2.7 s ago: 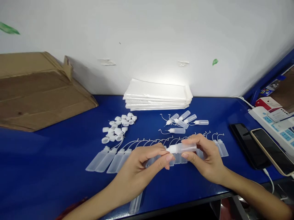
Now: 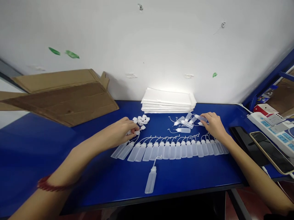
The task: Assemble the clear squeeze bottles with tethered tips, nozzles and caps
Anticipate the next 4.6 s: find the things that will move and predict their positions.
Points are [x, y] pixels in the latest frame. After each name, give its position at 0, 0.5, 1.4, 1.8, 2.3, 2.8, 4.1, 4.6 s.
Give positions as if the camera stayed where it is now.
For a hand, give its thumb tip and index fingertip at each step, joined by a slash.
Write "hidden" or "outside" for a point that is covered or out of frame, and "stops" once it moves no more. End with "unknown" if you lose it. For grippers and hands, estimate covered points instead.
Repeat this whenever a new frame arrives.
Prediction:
clear squeeze bottle with tethered tip: [151, 181] [151, 181] [151, 180] [174, 161] [187, 129] [184, 134] [184, 151] [183, 154]
white needle nozzle cap: hidden [135, 127] [141, 124] [157, 134] [175, 133] [177, 144] [179, 150] [179, 153]
left hand: [138, 133]/[137, 134] [137, 129]/[134, 127] [142, 127]/[139, 124] [156, 136]/[155, 133] [175, 134]/[175, 133] [178, 145]/[178, 147] [181, 148]/[179, 156] [179, 148]/[177, 160]
right hand: [202, 119]/[199, 117] [204, 118]/[201, 117] [136, 197]/[152, 170] [167, 176]/[168, 150] [187, 132]/[182, 124] [188, 137]/[181, 132] [186, 150]/[180, 153] [183, 154]/[178, 152]

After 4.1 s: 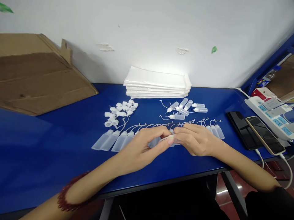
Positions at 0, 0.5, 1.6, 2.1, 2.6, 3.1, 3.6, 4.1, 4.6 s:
clear squeeze bottle with tethered tip: [177, 139] [176, 142] [182, 135] [183, 136] [183, 136] [182, 133] [182, 135] [188, 103] [189, 108]
left hand: [173, 136]/[172, 145] [172, 135]/[169, 149] [173, 139]/[173, 140] [170, 134]/[168, 149] [176, 144]/[172, 142] [166, 134]/[171, 145] [173, 142]/[174, 140] [125, 107]/[120, 109] [129, 115]/[126, 111]
right hand: [180, 138]/[173, 141] [177, 141]/[171, 140] [178, 137]/[177, 134] [180, 141]/[176, 136] [177, 132]/[177, 135] [181, 138]/[177, 135] [178, 134]/[177, 134] [195, 107]/[187, 101] [193, 107]/[186, 102]

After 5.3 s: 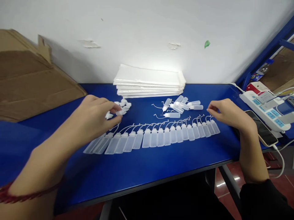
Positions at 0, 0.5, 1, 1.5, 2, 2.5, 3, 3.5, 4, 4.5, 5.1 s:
clear squeeze bottle with tethered tip: [215, 127] [215, 127] [218, 127] [206, 105] [176, 137] [178, 142] [178, 146] [176, 150] [179, 146] [180, 147] [173, 139]
white needle nozzle cap: [119, 113] [129, 116] [133, 116] [146, 118] [161, 130] [166, 142] [168, 150] [167, 153] [169, 149] [170, 149] [162, 139]
left hand: [121, 113]/[119, 113] [132, 115]/[130, 115] [135, 117]/[133, 117] [147, 121]/[145, 119] [163, 134]/[162, 132] [165, 143]/[169, 141] [168, 152]/[173, 151] [167, 153]/[167, 157] [168, 150]/[170, 150] [168, 151]/[173, 149] [163, 140]/[168, 144]
right hand: [209, 111]/[209, 116] [215, 124]/[222, 130] [216, 124]/[222, 130] [206, 105]/[202, 103] [171, 134]/[167, 141] [167, 149]/[167, 144] [168, 150]/[173, 155] [172, 155]/[173, 156] [173, 151]/[173, 151] [174, 151]/[172, 147] [173, 143]/[167, 136]

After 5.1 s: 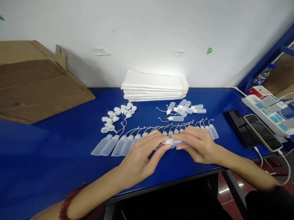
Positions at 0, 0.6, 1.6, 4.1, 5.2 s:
clear squeeze bottle with tethered tip: [179, 142] [179, 151] [178, 149] [192, 102] [192, 102]
white needle nozzle cap: [168, 142] [169, 151] [170, 149] [186, 102] [186, 102]
white needle nozzle cap: hidden hidden hidden [118, 118] [152, 124]
left hand: [169, 143]/[173, 147] [170, 148]/[167, 170] [171, 150]/[172, 157] [122, 117]/[117, 118] [152, 124]/[151, 124]
right hand: [179, 146]/[173, 139] [171, 159]/[176, 148] [180, 150]/[172, 147] [210, 116]/[211, 119] [219, 128]/[222, 132]

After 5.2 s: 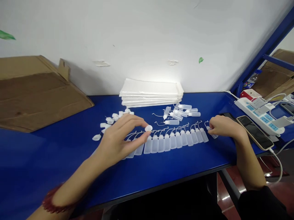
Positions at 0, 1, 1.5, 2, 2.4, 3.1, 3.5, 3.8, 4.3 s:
clear squeeze bottle with tethered tip: [213, 133] [178, 143] [179, 152] [180, 153] [175, 157] [177, 154] [174, 154] [172, 154] [177, 154]
white needle nozzle cap: [148, 128] [165, 144] [170, 154] [169, 157] [169, 157] [169, 157] [168, 156] [169, 156] [169, 162]
left hand: [148, 129]/[148, 129] [166, 145]/[169, 146] [169, 155]/[176, 152] [167, 159]/[173, 157] [169, 157]/[167, 168] [165, 157]/[172, 154] [167, 155]/[168, 161] [169, 153]/[163, 167] [165, 156]/[170, 163]
right hand: [213, 130]/[216, 134] [175, 144]/[172, 150] [174, 154]/[173, 149] [171, 163]/[172, 161] [173, 161]/[172, 159] [169, 158]/[175, 162] [173, 153]/[176, 163] [174, 156]/[176, 162] [171, 158]/[172, 161]

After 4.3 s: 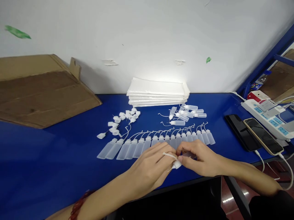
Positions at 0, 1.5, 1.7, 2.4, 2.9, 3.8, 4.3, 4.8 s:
clear squeeze bottle with tethered tip: [186, 156] [187, 152] [184, 153] [185, 148] [181, 154] [183, 145] [161, 118] [162, 123]
white needle nozzle cap: [176, 164] [175, 151] [173, 152] [172, 152] [171, 156] [173, 148] [153, 119] [155, 127]
left hand: [173, 158]/[178, 165] [175, 154]/[178, 155] [174, 151]/[172, 164] [171, 155]/[177, 154] [175, 157]/[174, 168] [174, 149]/[175, 149] [156, 123]/[154, 126] [132, 116]/[131, 117]
right hand: [179, 160]/[180, 163] [179, 159]/[179, 155] [179, 159]/[176, 156] [179, 156]/[179, 153] [180, 160]/[178, 156] [179, 145]/[179, 147] [201, 118]/[206, 129] [208, 122]/[214, 133]

